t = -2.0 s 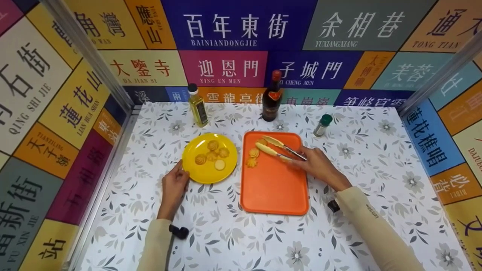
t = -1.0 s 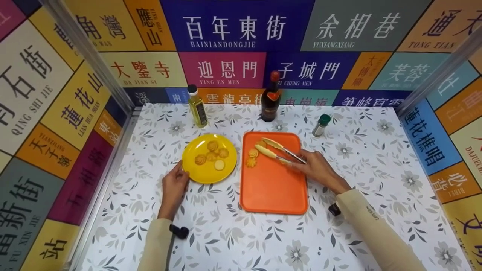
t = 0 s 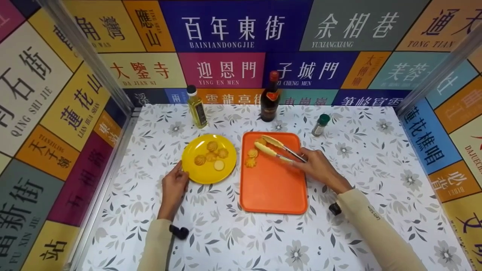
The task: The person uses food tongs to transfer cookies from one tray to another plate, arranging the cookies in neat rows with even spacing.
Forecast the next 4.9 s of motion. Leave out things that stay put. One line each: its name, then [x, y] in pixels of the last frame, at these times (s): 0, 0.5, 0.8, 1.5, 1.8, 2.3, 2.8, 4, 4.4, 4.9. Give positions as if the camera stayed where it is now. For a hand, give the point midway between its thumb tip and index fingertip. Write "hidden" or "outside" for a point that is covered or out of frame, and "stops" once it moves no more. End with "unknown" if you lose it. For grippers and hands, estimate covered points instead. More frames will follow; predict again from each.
metal tongs with yellow tips: [279, 150] [278, 150] [277, 149] [278, 149] [276, 149] [273, 148] [269, 148] [255, 148] [249, 148] [244, 150]
round golden cookie: [261, 142] [260, 142] [259, 142] [259, 141] [258, 141] [254, 140] [250, 140] [234, 141] [229, 142] [224, 145]
right hand: [297, 157] [295, 158] [296, 158] [296, 157] [295, 157] [292, 157] [288, 157] [273, 155] [268, 155] [263, 158]

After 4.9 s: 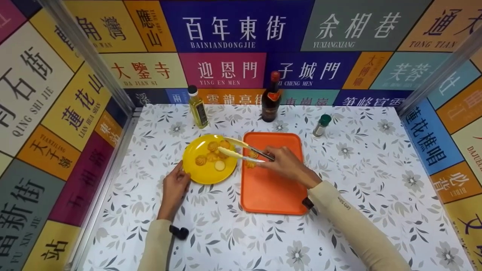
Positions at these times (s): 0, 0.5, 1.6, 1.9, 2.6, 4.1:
metal tongs with yellow tips: [245, 151] [240, 152] [236, 160] [234, 161] [231, 165] [228, 171]
round golden cookie: [224, 145] [219, 146] [215, 155] [213, 156] [210, 162] [208, 169]
right hand: [264, 158] [260, 160] [255, 165] [255, 166] [250, 170] [247, 174]

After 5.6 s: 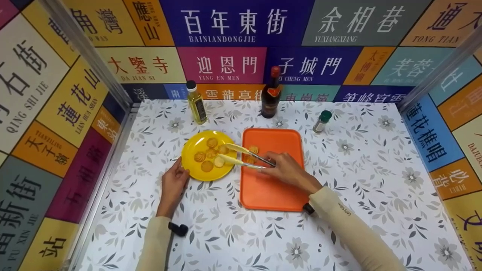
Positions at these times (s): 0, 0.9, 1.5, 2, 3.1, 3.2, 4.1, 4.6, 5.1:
metal tongs with yellow tips: [245, 157] [264, 151] [271, 152] [273, 152] stops
right hand: [266, 164] [283, 159] [290, 160] [292, 160] [293, 159] [293, 159] [294, 160] [293, 160] [293, 156]

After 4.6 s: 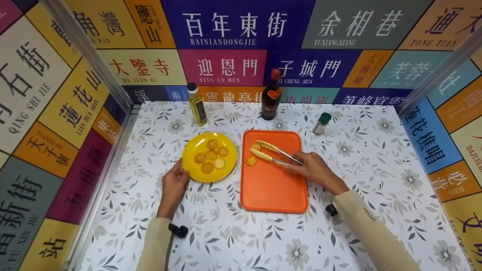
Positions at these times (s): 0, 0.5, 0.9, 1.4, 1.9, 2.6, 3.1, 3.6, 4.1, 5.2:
metal tongs with yellow tips: [275, 154] [274, 151] [274, 150] [273, 148] [273, 147] [269, 146] [266, 148] [262, 147] [258, 147] [247, 149]
round golden cookie: [256, 147] [255, 143] [255, 143] [254, 141] [253, 140] [249, 139] [246, 139] [242, 140] [238, 139] [227, 143]
right hand: [293, 162] [292, 158] [293, 157] [293, 157] [292, 156] [288, 154] [284, 153] [280, 153] [276, 152] [264, 153]

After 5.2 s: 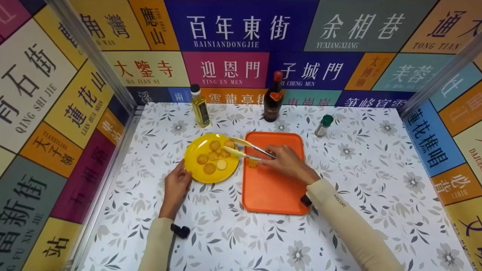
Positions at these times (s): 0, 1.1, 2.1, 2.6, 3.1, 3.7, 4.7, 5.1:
metal tongs with yellow tips: [249, 151] [240, 152] [234, 151] [233, 151] [229, 150] [225, 149] [226, 148] [237, 147]
round golden cookie: [229, 144] [221, 147] [215, 146] [213, 146] [210, 145] [206, 145] [203, 149] [203, 149]
right hand: [266, 155] [259, 157] [252, 155] [250, 155] [246, 153] [241, 152] [246, 153] [257, 154]

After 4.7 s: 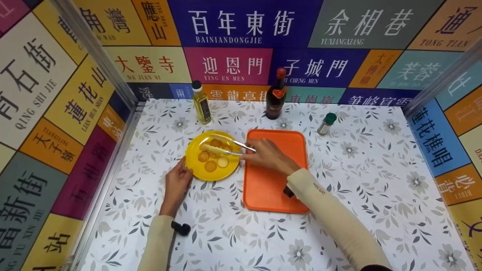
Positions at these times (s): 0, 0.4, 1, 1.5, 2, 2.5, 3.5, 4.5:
metal tongs with yellow tips: [227, 146] [238, 145] [249, 147] [254, 149] [262, 153] [267, 158] [274, 164] [277, 165]
right hand: [248, 151] [258, 152] [268, 153] [272, 156] [280, 158] [286, 163] [295, 169] [297, 170]

